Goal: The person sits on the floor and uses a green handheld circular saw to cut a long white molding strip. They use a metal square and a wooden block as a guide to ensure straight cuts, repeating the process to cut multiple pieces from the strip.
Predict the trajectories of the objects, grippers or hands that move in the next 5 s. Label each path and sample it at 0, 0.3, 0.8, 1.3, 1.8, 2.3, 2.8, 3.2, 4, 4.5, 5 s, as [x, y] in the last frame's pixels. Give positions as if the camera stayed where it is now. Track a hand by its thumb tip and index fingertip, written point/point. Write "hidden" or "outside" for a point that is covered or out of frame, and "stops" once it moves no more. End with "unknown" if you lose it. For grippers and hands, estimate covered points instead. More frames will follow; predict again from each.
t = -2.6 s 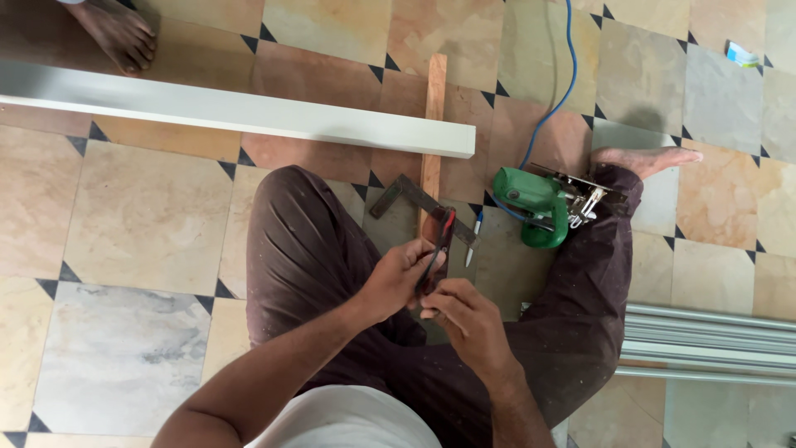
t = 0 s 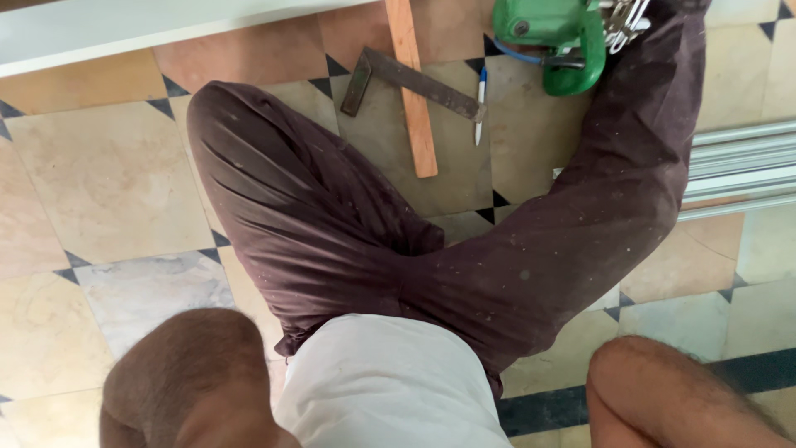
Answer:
green circular saw: [562, 35] [562, 35] [562, 35] [576, 50] [574, 57] [576, 33] outside outside outside outside outside
metal try square: [408, 82] [408, 82] [408, 82] [413, 98] outside [426, 4] [432, 13] [431, 16] [436, 20] stops
long white molding strip: [174, 21] [174, 21] [174, 21] [174, 21] [174, 21] [174, 21] [174, 21] [260, 55] [274, 58] stops
left hand: outside outside/[357, 406] [376, 191]/[356, 144] [373, 105]/[352, 83] outside outside [410, 33]/outside [409, 38]/outside [411, 39]/outside stops

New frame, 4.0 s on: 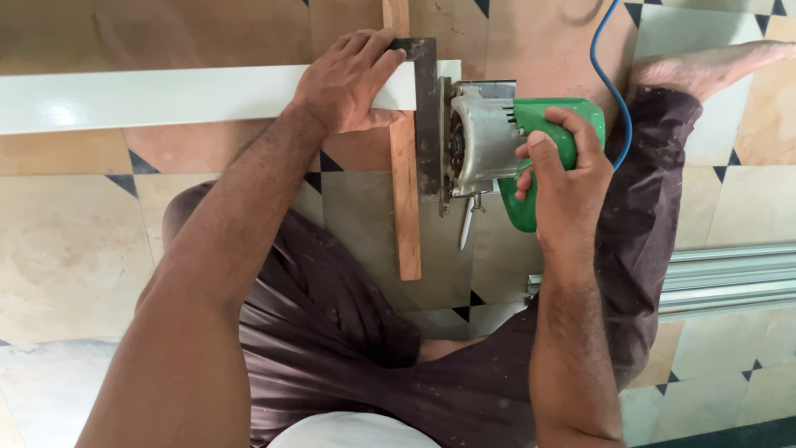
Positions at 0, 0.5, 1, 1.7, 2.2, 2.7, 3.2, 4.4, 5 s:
green circular saw: [510, 147] [507, 143] [501, 144] [498, 140] [499, 137] [511, 127] [515, 158] [521, 148] [514, 137]
long white molding strip: [230, 93] [235, 94] [231, 95] [232, 95] [230, 94] [214, 88] [210, 88] [225, 93] [224, 90]
right hand: [536, 137]/[542, 114] [538, 131]/[544, 107] [533, 130]/[539, 108] [533, 123]/[540, 101] [535, 118]/[540, 98] [535, 110]/[542, 87] [533, 142]/[538, 119] [540, 137]/[545, 114] [535, 120]/[540, 99]

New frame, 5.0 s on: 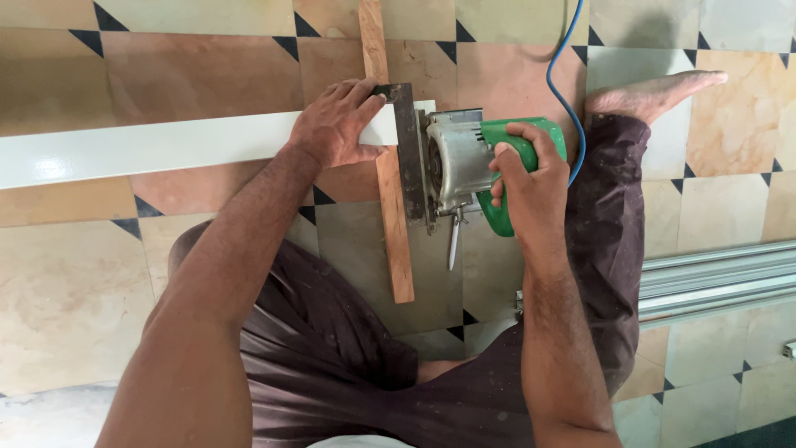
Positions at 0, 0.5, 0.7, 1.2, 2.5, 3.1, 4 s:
green circular saw: [483, 164] [483, 162] [483, 161] [483, 157] [479, 125] [495, 32] [507, 122]
long white molding strip: [219, 139] [214, 140] [214, 141] [214, 138] [183, 132] [186, 133] [240, 142]
right hand: [501, 148]/[504, 130] [501, 145]/[503, 127] [501, 143]/[503, 126] [501, 141]/[504, 123] [502, 94]/[505, 76] outside [551, 146]/[543, 139]

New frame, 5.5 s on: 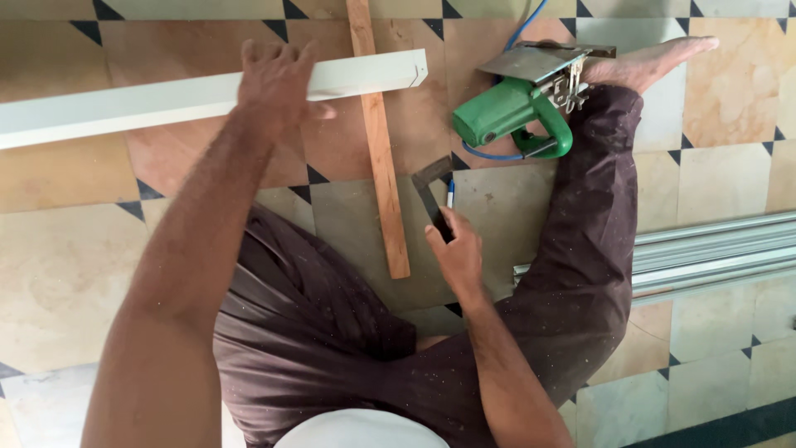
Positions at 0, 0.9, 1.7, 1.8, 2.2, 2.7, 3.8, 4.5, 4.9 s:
metal try square: [430, 194] [419, 203] [430, 210] [430, 216] [393, 192] [397, 169] [494, 159] stops
long white molding strip: [214, 97] [212, 121] [209, 128] stops
left hand: [334, 114]/[315, 50] [302, 121]/[311, 77] [407, 217]/[397, 167] [405, 209]/[394, 179] [368, 174]/[357, 156] [378, 149]/[367, 126] [321, 133]/[329, 92] [310, 127]/[318, 101] [312, 131]/[321, 97]
right hand: [429, 226]/[441, 206] [425, 236]/[434, 209] [439, 232]/[426, 236] [437, 239]/[423, 235] [413, 245]/[408, 245] [406, 236]/[402, 229] [466, 209]/[468, 213] stops

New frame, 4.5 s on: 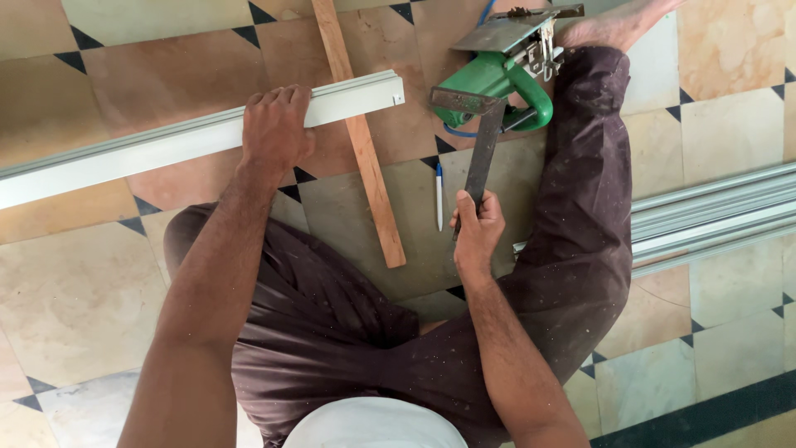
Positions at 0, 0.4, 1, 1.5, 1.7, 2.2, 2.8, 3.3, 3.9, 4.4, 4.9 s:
green circular saw: [506, 70] [506, 70] [506, 70] [506, 70] [506, 70] [506, 70] [506, 70] [506, 70] [509, 66] [490, 48] [470, 87]
metal try square: [485, 139] [483, 140] [481, 139] [477, 139] [474, 140] [406, 111] [383, 109] [385, 114] stops
left hand: [296, 124]/[301, 97] [299, 127]/[304, 92] [300, 130]/[304, 90] [301, 132]/[306, 87] [305, 128]/[314, 81] [364, 107]/[326, 45] [367, 134]/[353, 61] [365, 129]/[355, 72] stops
right hand: [462, 193]/[464, 197] [461, 192]/[462, 197] [459, 192]/[461, 197] [458, 192]/[459, 196] [463, 191]/[457, 198] [418, 156]/[411, 172] [399, 145]/[389, 156] [482, 152]/[458, 168] [555, 97]/[526, 99] [548, 59]/[545, 53] [535, 46]/[538, 19]

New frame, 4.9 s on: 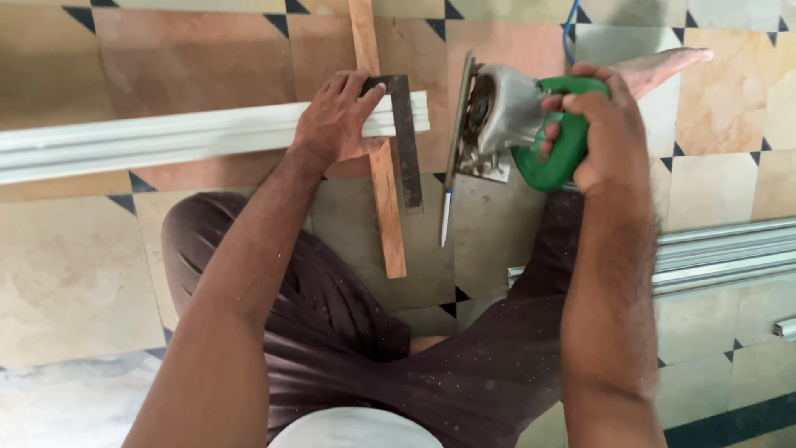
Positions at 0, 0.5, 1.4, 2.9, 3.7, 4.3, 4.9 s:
green circular saw: [512, 124] [481, 157] [477, 158] [476, 155] [476, 152] [475, 147] [480, 194]
long white molding strip: [214, 133] [222, 135] [236, 137] [228, 134] [226, 133] [227, 132] [233, 133]
right hand: [573, 96]/[576, 72] [501, 148]/[503, 128] [497, 141]/[498, 123] [499, 136]/[499, 118] [495, 140]/[496, 122] [495, 133]/[496, 115] [505, 183]/[505, 166]

